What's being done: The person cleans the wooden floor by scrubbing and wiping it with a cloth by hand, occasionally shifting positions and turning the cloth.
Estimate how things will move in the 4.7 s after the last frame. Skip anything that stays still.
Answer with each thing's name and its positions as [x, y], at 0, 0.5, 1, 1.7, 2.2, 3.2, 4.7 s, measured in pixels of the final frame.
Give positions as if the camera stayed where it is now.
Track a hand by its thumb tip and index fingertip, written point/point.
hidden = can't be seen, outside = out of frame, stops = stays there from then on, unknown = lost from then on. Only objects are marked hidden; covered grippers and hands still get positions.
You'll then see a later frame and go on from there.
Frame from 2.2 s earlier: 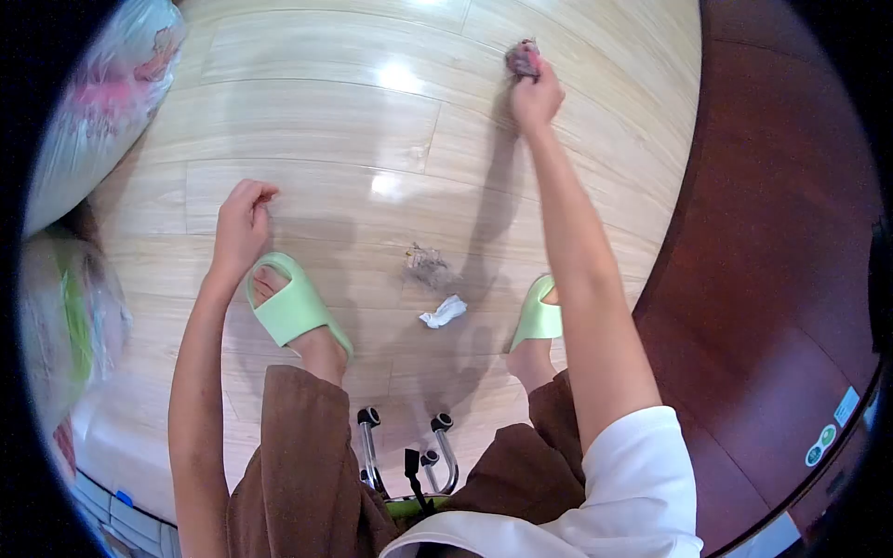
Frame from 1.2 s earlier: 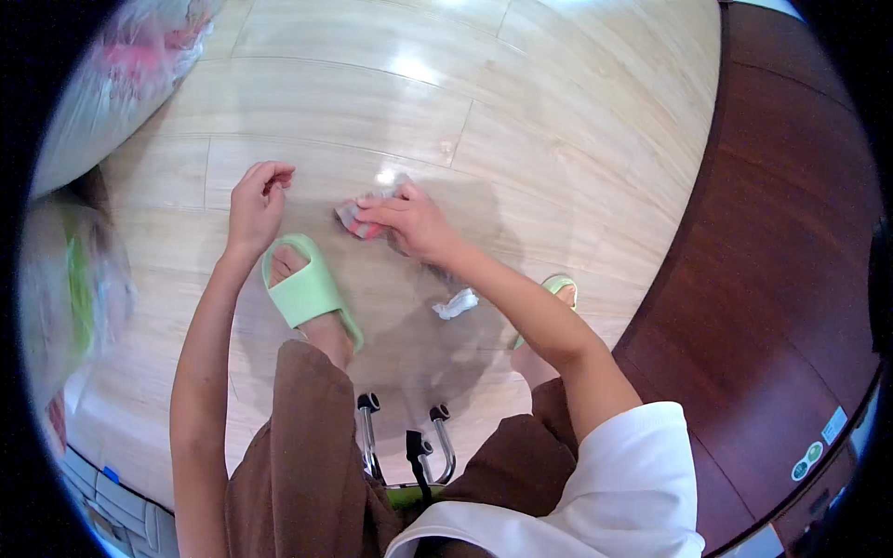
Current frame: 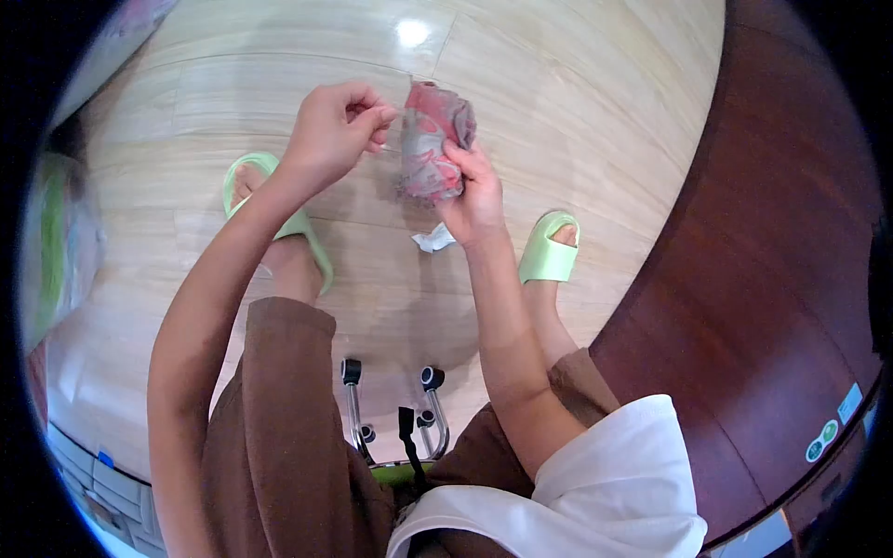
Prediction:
grey and pink cloth: [435, 137] [471, 127] [478, 121] [474, 112] [507, 109] [458, 98] [162, 66]
left hand: [389, 113]/[385, 120] [428, 144]/[410, 137] [399, 156]/[398, 157] [434, 149]/[426, 159] [412, 173]/[396, 179] [414, 128]/[406, 127] [166, 86]/[163, 76]
right hand: [451, 142]/[440, 115] [483, 133]/[476, 107] [492, 127]/[486, 100] [487, 122]/[482, 95] [522, 118]/[511, 96] [453, 120]/[460, 95] [487, 90]/[553, 78]

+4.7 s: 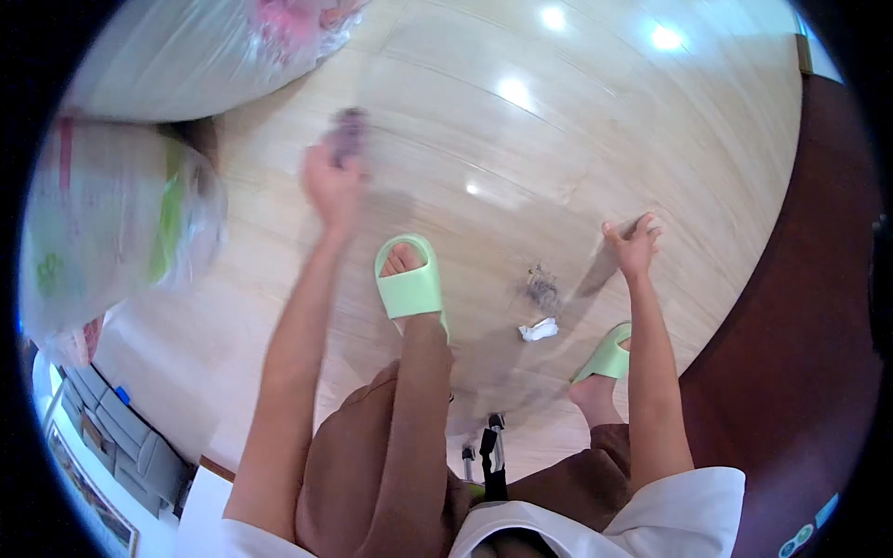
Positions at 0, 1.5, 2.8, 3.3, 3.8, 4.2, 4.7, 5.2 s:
grey and pink cloth: [347, 135] [569, 165] [604, 146] outside [588, 87] [584, 1] [606, 209] [591, 61]
left hand: [352, 158]/[347, 145] [546, 166]/[570, 155] [583, 155]/[599, 144] outside [567, 90]/[588, 82] [581, 9]/outside [582, 201]/[610, 206] [585, 65]/[594, 53]

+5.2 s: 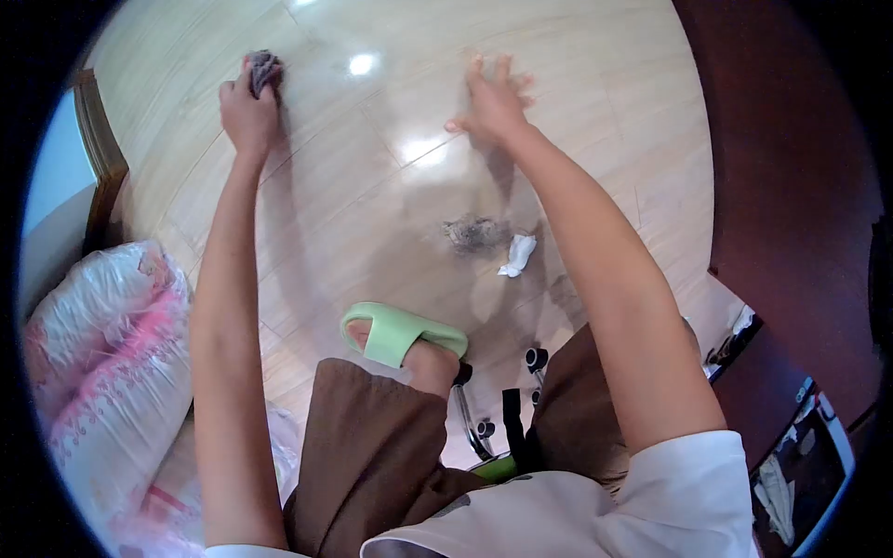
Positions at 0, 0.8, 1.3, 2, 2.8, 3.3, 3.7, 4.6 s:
grey and pink cloth: [264, 73] [337, 193] [551, 247] [562, 211] [555, 170] [340, 100] [431, 89] [436, 27]
crumpled white tissue: [518, 255] [518, 255] [557, 260] [579, 301] stops
clump of dust and hair: [472, 233] [472, 233] [541, 263] [554, 271] stops
left hand: [264, 83]/[257, 65] [342, 204]/[331, 188] [532, 253]/[549, 239] [546, 226]/[560, 217] [539, 187]/[559, 172] [345, 110]/[336, 97] [430, 107]/[433, 87] [435, 42]/[425, 23]
right hand: [451, 125]/[478, 56] [614, 215]/[638, 176] [613, 225]/[640, 187] [612, 222]/[635, 185] [612, 222]/[635, 185] [615, 228]/[638, 189] [613, 225]/[636, 185] [632, 203]/[665, 184]

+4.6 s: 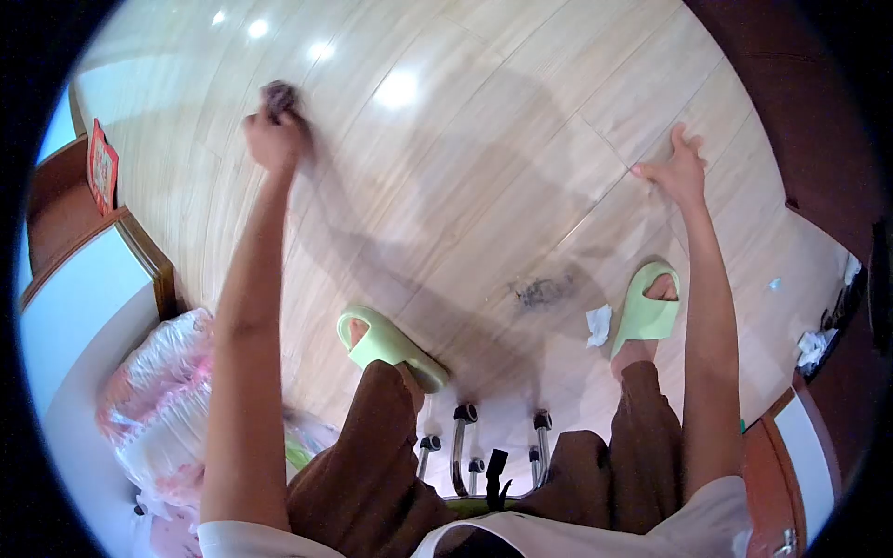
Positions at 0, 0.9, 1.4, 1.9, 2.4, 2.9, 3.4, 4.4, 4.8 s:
grey and pink cloth: [279, 99] [325, 25] [606, 154] outside [580, 86] outside outside outside outside
left hand: [283, 112]/[271, 101] [329, 35]/[316, 20] [584, 166]/[611, 145] outside [569, 112]/[574, 100] outside outside outside outside
right hand: [634, 172]/[682, 125] [638, 171]/[681, 124] [640, 174]/[682, 126] [645, 177]/[685, 130] [650, 178]/[685, 131] [649, 177]/[685, 132] [707, 212]/[748, 187] stops

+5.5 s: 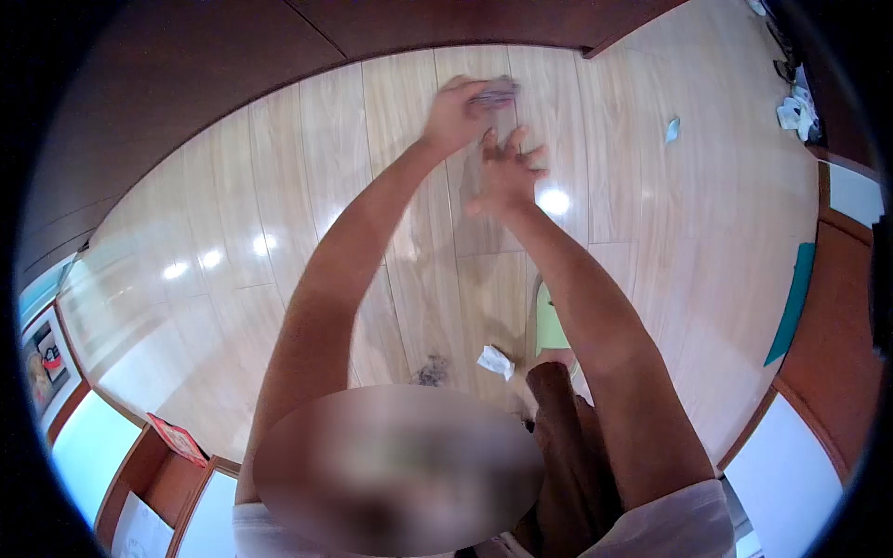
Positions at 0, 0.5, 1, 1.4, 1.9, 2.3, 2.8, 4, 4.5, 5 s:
grey and pink cloth: [494, 95] [279, 145] [457, 74] [564, 62] [411, 110] [478, 94] [441, 158] [324, 119] [504, 195] [381, 232]
left hand: [480, 108]/[495, 86] [286, 153]/[278, 146] [459, 88]/[464, 75] [566, 76]/[561, 60] [400, 126]/[401, 114] [470, 117]/[476, 97] [430, 188]/[435, 176] [332, 129]/[323, 116] [485, 225]/[494, 202] [389, 255]/[385, 232]
right hand: [478, 211]/[496, 132] [475, 207]/[499, 132] [600, 232]/[651, 190] stops

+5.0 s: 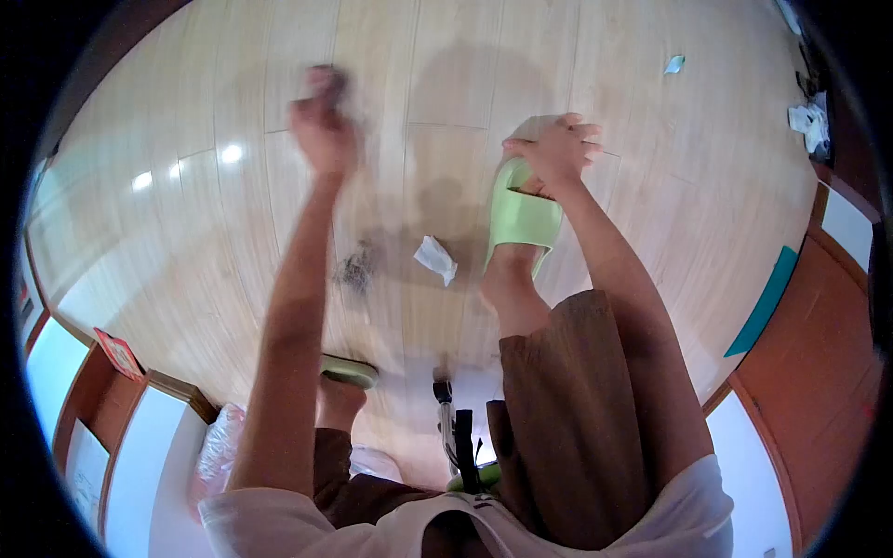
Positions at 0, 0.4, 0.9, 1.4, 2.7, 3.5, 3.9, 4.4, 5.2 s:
grey and pink cloth: [328, 85] [372, 129] [329, 153] [222, 194] [230, 490] [306, 523] [339, 443] [338, 417] [348, 397]
left hand: [332, 112]/[332, 85] [362, 165]/[361, 146] [333, 184]/[333, 162] [223, 209]/[215, 197] [230, 498]/[221, 486] [302, 530]/[298, 524] [337, 443]/[335, 440] [345, 416]/[336, 417] [359, 402]/[343, 400]
right hand: [507, 145]/[584, 119] [507, 145]/[584, 119] [507, 140]/[575, 115] [507, 145]/[578, 111] [479, 459]/[494, 386] [505, 505]/[504, 475] [462, 404]/[460, 373] [428, 358]/[439, 318] [412, 370]/[397, 336]

